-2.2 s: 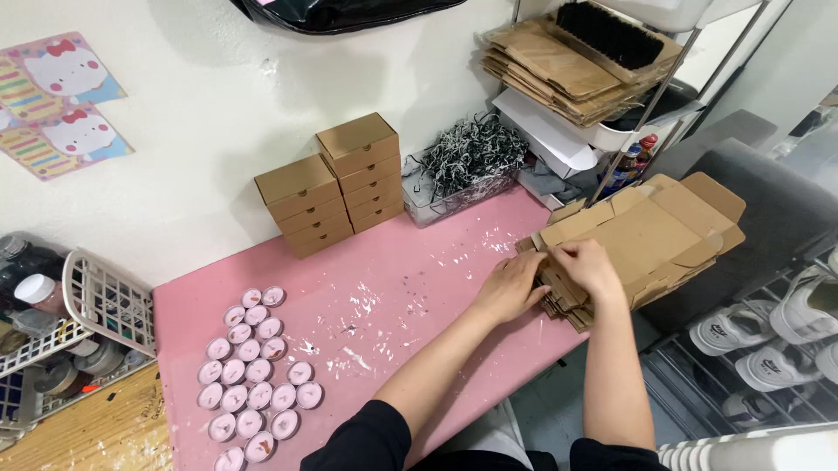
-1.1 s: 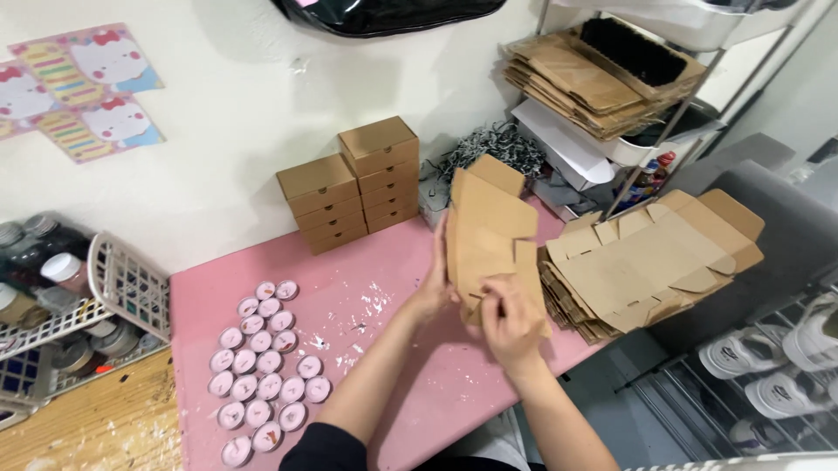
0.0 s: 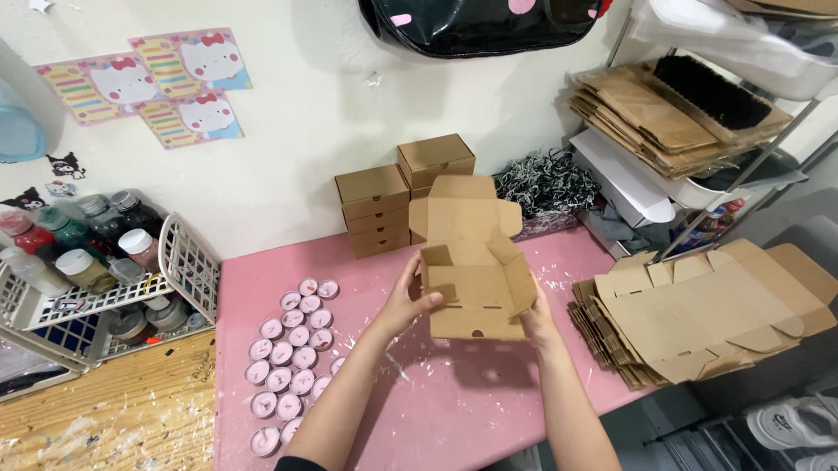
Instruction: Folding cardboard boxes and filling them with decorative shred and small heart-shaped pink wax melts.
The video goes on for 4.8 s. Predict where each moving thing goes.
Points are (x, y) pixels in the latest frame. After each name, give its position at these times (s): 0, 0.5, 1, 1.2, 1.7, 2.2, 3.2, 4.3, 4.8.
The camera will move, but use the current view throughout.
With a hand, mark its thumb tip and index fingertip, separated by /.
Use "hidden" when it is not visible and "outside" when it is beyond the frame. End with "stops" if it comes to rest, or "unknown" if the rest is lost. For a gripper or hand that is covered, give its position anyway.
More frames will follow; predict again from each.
small brown cardboard box: (471, 266) (476, 274) (467, 257) (465, 251) (472, 255) (471, 275) (466, 276) (451, 277) (451, 277)
clump of black and white paper shred: hidden hidden hidden hidden hidden hidden hidden (478, 193) (454, 264)
left hand: (436, 292)/(416, 245) (443, 341)/(438, 238) (446, 292)/(441, 253) (438, 285)/(442, 254) (454, 288)/(426, 254) (447, 302)/(440, 279) (455, 271)/(433, 238) (458, 195)/(463, 181) (435, 259)/(454, 254)
right hand: (525, 302)/(515, 267) (504, 318)/(513, 267) (510, 294)/(500, 271) (505, 306)/(495, 263) (485, 293)/(507, 261) (480, 301)/(483, 287) (506, 210)/(513, 174) (515, 206)/(516, 199) (507, 202)/(505, 180)

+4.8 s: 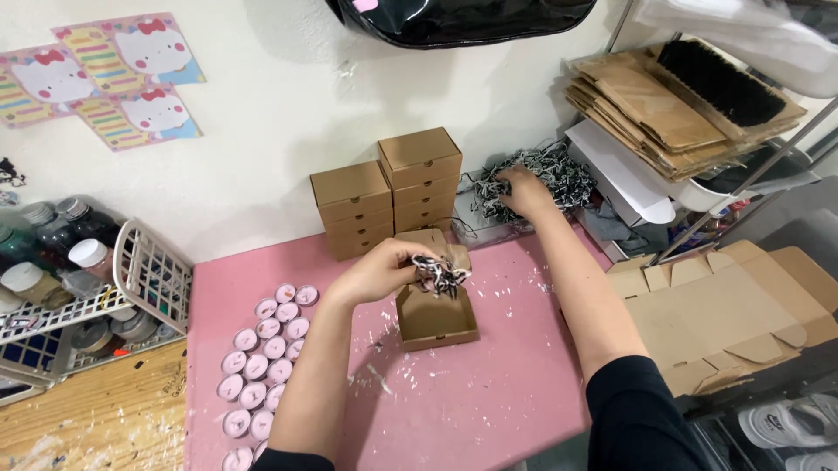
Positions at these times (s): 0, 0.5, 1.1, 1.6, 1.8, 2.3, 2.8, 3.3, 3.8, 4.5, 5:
clump of black and white paper shred: (440, 275) (425, 292) (432, 310) (429, 306) (425, 301) (440, 309) (440, 309) (440, 309) (440, 309) (440, 309) hidden
clump of black and white paper shred: hidden hidden hidden hidden hidden hidden hidden hidden (479, 199) (427, 257) (423, 292)
left hand: (421, 268)/(441, 263) (417, 284)/(431, 274) (429, 313)/(435, 302) (440, 322)/(439, 324) (421, 306)/(424, 308) (459, 261)/(461, 257) (493, 217)/(477, 170) (471, 209)/(475, 207) (482, 209)/(482, 195) (429, 261)/(439, 262) (411, 312)/(408, 279)
right hand: (501, 199)/(498, 175) (459, 228)/(463, 221) (464, 222)/(467, 215) (459, 239)/(454, 237) (447, 288)/(447, 283) (498, 192)/(499, 162) (487, 198)/(483, 193) (491, 210)/(480, 192) (490, 198)/(487, 189) (491, 182)/(486, 177) (435, 293)/(421, 263)

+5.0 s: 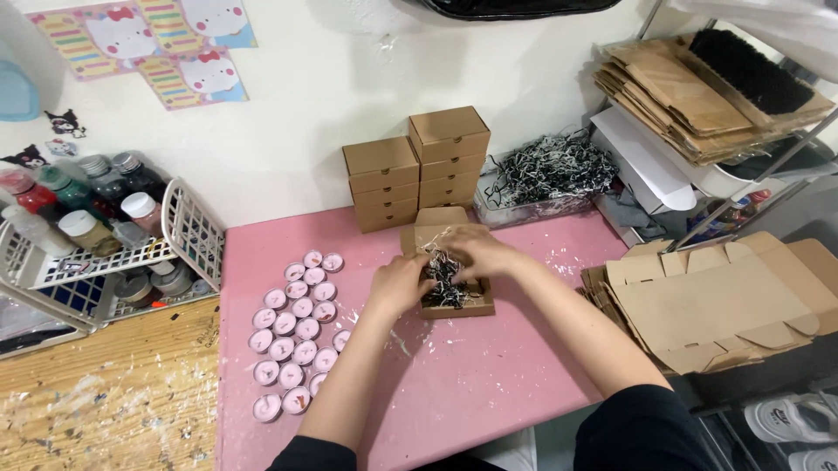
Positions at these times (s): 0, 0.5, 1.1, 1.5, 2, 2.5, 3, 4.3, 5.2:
small clear plastic bag: hidden hidden hidden hidden hidden hidden hidden (432, 262) (438, 282)
left hand: (433, 290)/(431, 258) (447, 321)/(443, 282) (447, 313)/(441, 266) (448, 302)/(435, 267) (440, 283)/(453, 270) (440, 296)/(453, 269) (457, 283)/(456, 264) (427, 236)/(421, 220) (440, 263)/(441, 237)
right hand: (456, 274)/(442, 244) (446, 257)/(442, 249) (473, 272)/(453, 270) (458, 291)/(452, 276) (494, 194)/(491, 187) (485, 198)/(492, 191) (496, 194)/(498, 188) (452, 260)/(455, 245) (454, 277)/(451, 269)

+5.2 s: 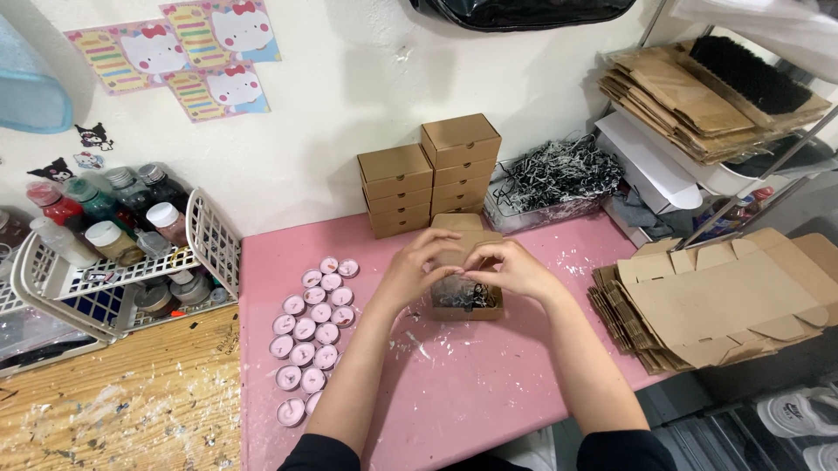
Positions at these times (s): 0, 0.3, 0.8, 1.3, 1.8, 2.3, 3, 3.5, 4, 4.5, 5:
small brown cardboard box: (466, 280) (466, 280) (466, 280) (466, 280) (466, 280) (466, 280) (466, 280) (466, 280) (466, 280) (464, 268) (475, 258)
small clear plastic bag: (453, 287) (451, 289) (388, 249) (355, 244) (386, 256) (420, 282) (431, 280) (446, 258) (464, 275) (465, 288) (468, 282)
pink wax melt in round cup: (348, 267) (348, 267) (349, 267) (350, 267) (389, 213) (423, 252) (438, 258) (450, 266) (484, 273) (480, 288) (481, 281)
left hand: (455, 268)/(456, 243) (451, 272)/(445, 261) (372, 245)/(369, 242) (342, 241)/(345, 237) (379, 261)/(380, 257) (420, 277)/(422, 269) (435, 269)/(432, 264) (430, 243)/(431, 238) (440, 276)/(424, 248) (454, 326)/(421, 262) (456, 323)/(442, 259)
right hand: (468, 282)/(465, 274) (464, 284)/(463, 274) (418, 258)/(411, 238) (349, 283)/(335, 249) (402, 227)/(387, 193) (441, 262)/(410, 242) (446, 255)/(426, 247) (468, 278)/(460, 261) (493, 267)/(491, 251) (482, 279)/(493, 258) (506, 271)/(497, 265)

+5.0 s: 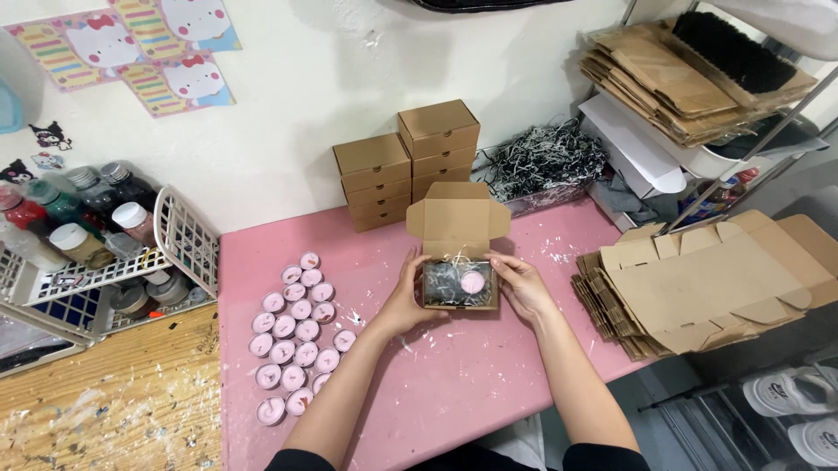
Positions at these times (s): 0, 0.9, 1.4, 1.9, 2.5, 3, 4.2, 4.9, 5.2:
small brown cardboard box: (458, 253) (453, 267) (457, 270) (455, 273) (453, 271) (446, 253) (369, 140) stops
left hand: (445, 317)/(429, 252) (447, 295)/(413, 250) (450, 295)/(417, 251) (443, 289)/(423, 251) (445, 292)/(427, 260) (440, 282)/(418, 249) (365, 164)/(335, 137) (364, 167)/(318, 147) (471, 218)/(475, 198)
right hand: (495, 263)/(486, 257) (461, 289)/(494, 238) (479, 271)/(486, 240) (475, 273)/(474, 255) (470, 303)/(467, 263) (468, 278)/(477, 243) (442, 139)/(467, 110) (457, 138)/(496, 104) (561, 219)/(571, 196)

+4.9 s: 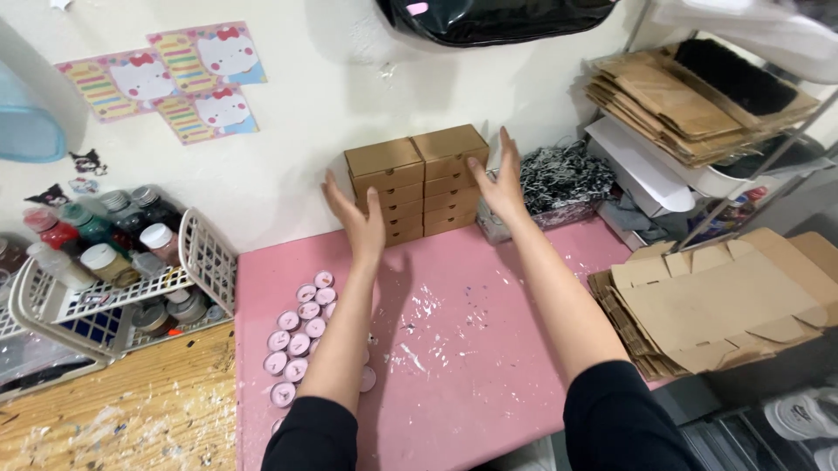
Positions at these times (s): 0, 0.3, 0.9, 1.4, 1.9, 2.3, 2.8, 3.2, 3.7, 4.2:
long cardboard box with pale interior: (704, 301) (704, 301) (738, 301) (694, 307) (528, 250) (466, 230) (481, 242) (495, 243) (489, 246) (482, 249)
left hand: (376, 189)/(332, 170) (481, 238)/(485, 219) (615, 323)/(619, 301) (604, 304)/(608, 282) (490, 312)/(473, 230) (432, 269)/(400, 232) (461, 308)/(424, 245) (464, 296)/(420, 242) (439, 280)/(413, 247) (439, 280)/(425, 246)
right hand: (466, 160)/(504, 128) (570, 239)/(580, 217) (624, 311)/(634, 301) (623, 301)/(626, 287) (509, 322)/(495, 304) (494, 290)/(549, 252) (528, 306)/(541, 249) (532, 299)/(558, 256) (539, 280)/(544, 245) (516, 275)/(529, 250)

